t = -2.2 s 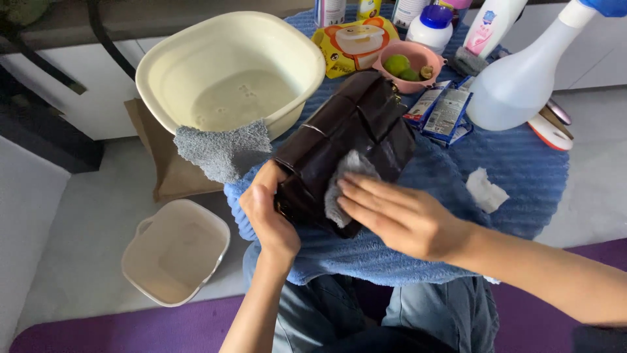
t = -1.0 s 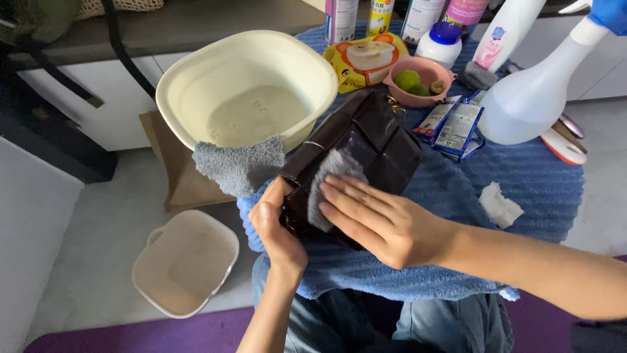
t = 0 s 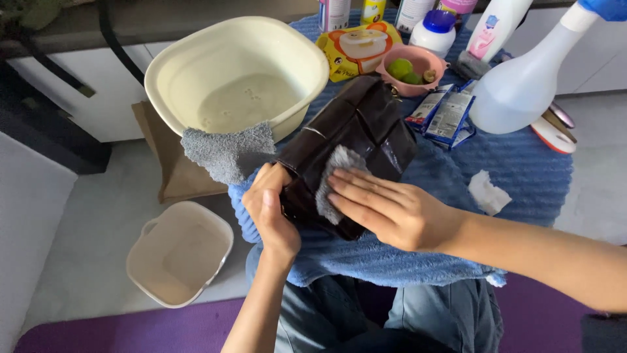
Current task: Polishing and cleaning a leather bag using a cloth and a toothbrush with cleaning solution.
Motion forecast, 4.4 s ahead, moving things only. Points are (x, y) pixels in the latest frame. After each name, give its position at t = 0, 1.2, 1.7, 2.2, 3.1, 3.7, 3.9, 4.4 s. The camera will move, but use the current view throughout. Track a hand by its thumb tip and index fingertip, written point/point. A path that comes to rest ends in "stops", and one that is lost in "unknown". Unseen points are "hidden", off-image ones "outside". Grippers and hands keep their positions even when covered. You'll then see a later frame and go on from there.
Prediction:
small gray polishing cloth: (338, 180) (365, 108) (364, 134) (405, 121) (406, 202) (354, 146) (370, 166) (450, 133)
left hand: (267, 190)/(284, 205) (275, 196)/(288, 210) (277, 199)/(295, 210) (275, 197)/(287, 210) (279, 201)/(290, 215) (258, 188)/(276, 206) (261, 189)/(277, 208) (272, 195)/(283, 212)
right hand: (353, 209)/(331, 197) (387, 125)/(373, 119) (375, 153)/(356, 162) (439, 125)/(404, 132) (437, 207)/(408, 209) (369, 169)/(342, 155) (387, 184)/(358, 176) (465, 137)/(454, 126)

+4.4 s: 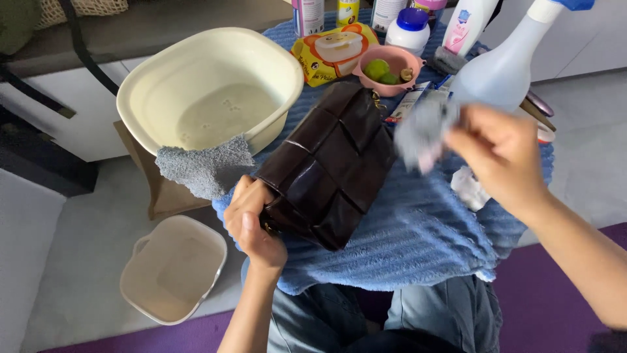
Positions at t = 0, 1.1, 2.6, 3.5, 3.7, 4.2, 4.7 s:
dark brown woven leather bag: (325, 165) (331, 167) (324, 169) (317, 168) (322, 169) (311, 173) (318, 155)
small gray polishing cloth: (426, 132) (424, 164) (403, 102) (384, 159) (406, 175) (295, 153) (276, 188)
left hand: (244, 212)/(262, 226) (251, 218)/(266, 229) (239, 208)/(256, 226) (243, 211)/(275, 224) (238, 210)/(262, 226) (233, 223)/(251, 229) (228, 224)/(251, 230)
right hand: (441, 136)/(429, 126) (450, 158)/(420, 166) (433, 108)/(402, 97) (401, 176)/(371, 173) (426, 171)/(411, 172) (317, 163)/(302, 153) (300, 216)/(277, 202)

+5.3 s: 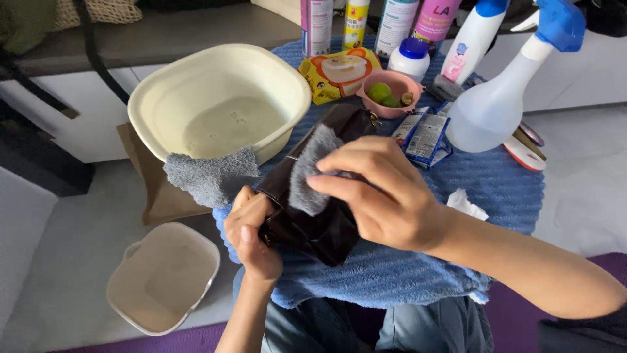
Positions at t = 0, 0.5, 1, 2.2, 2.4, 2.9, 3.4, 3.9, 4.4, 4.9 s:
dark brown woven leather bag: (328, 184) (325, 173) (337, 167) (327, 176) (327, 173) (329, 170) (329, 168) (326, 169) (329, 167) (325, 176)
small gray polishing cloth: (313, 170) (313, 210) (277, 200) (314, 224) (317, 214) (292, 202) (287, 198) (299, 211) (291, 206) (317, 226)
left hand: (244, 225)/(260, 235) (238, 223)/(258, 236) (242, 224)/(265, 240) (244, 231)/(277, 234) (245, 231)/(279, 232) (243, 234)/(273, 233) (240, 227)/(256, 238) (238, 224)/(256, 236) (240, 226)/(268, 234) (244, 232)/(277, 234)
right hand: (337, 191)/(311, 186) (327, 227)/(311, 220) (302, 234)/(276, 217) (332, 222)/(313, 234) (342, 201)/(311, 220) (309, 225)/(286, 218) (306, 237)/(286, 216) (316, 247)/(299, 232) (313, 218)/(294, 215) (334, 213)/(309, 238)

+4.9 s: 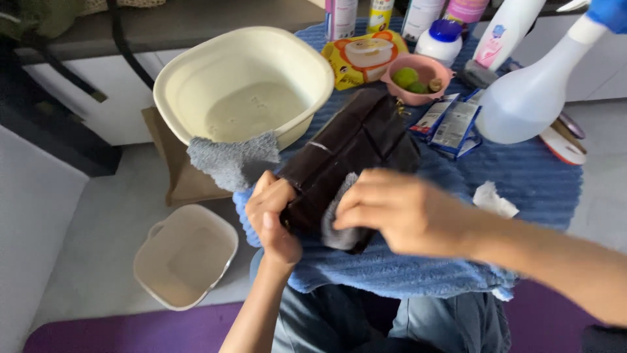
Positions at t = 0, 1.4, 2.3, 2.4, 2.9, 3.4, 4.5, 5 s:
dark brown woven leather bag: (348, 162) (352, 167) (354, 159) (354, 159) (351, 166) (349, 169) (369, 202) (369, 202)
small gray polishing cloth: (340, 212) (366, 217) (395, 190) (418, 205) (385, 133) (583, 161) (534, 160) (534, 160)
left hand: (266, 215)/(297, 219) (267, 214)/(296, 223) (263, 207)/(278, 225) (260, 205)/(277, 222) (261, 212)/(289, 219) (251, 188)/(275, 205) (242, 271)/(245, 264) unknown
right hand: (358, 200)/(331, 224) (384, 213)/(357, 230) (417, 202)/(394, 204) (449, 199)/(421, 204) (410, 143)/(382, 150) (598, 167)/(608, 147) (562, 123)/(563, 117) (574, 115)/(565, 122)

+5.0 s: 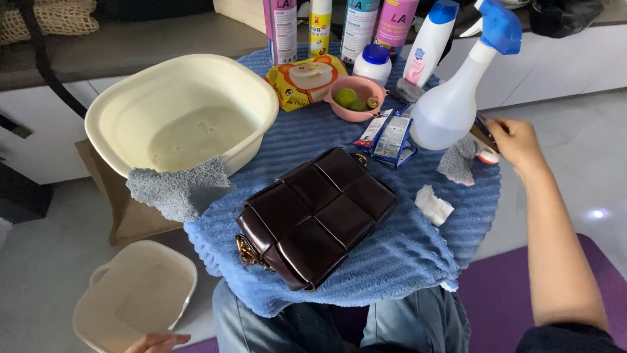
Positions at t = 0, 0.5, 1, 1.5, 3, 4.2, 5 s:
purple toothbrush: (486, 129) (597, 188) (305, 275) (326, 274) (265, 241) (275, 287) (300, 297)
white bottle with blue flip cap and pink label: (429, 45) (429, 45) (429, 45) (429, 45) (469, 187) (391, 167) (376, 174)
right hand: (491, 120)/(485, 127) (585, 232)/(583, 205) (494, 218)/(468, 217) (427, 269)/(389, 236) (459, 198)/(450, 166) (373, 148)/(375, 121) (368, 155)/(349, 135)

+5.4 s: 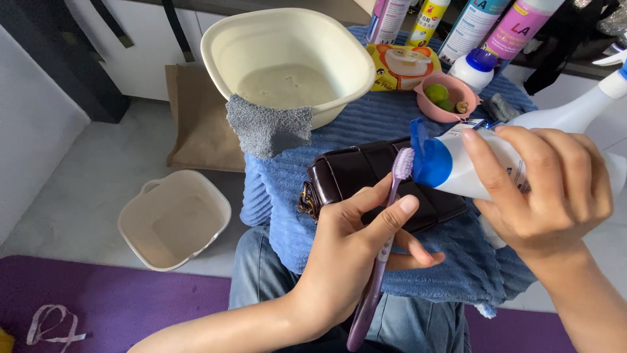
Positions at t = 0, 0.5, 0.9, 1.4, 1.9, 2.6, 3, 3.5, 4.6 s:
purple toothbrush: (383, 249) (384, 249) (386, 249) (383, 260) (211, 232) (189, 237) (218, 237) (367, 175) (317, 79)
white bottle with blue flip cap and pink label: (505, 164) (503, 164) (503, 163) (530, 176) outside (572, 61) (549, 62) stops
left hand: (410, 203)/(421, 174) (413, 205)/(423, 173) (415, 203)/(424, 173) (413, 225)/(433, 194) (212, 222)/(229, 191) (184, 227)/(202, 202) (216, 220)/(236, 202) (364, 132)/(359, 120) (177, 259)/(181, 251)
right hand: (481, 146)/(463, 129) (478, 145)/(470, 131) (483, 149)/(471, 131) (507, 162)/(545, 132) outside (572, 44)/(617, 16) (547, 53)/(624, 2) (566, 202)/(587, 165) (326, 90)/(317, 84)

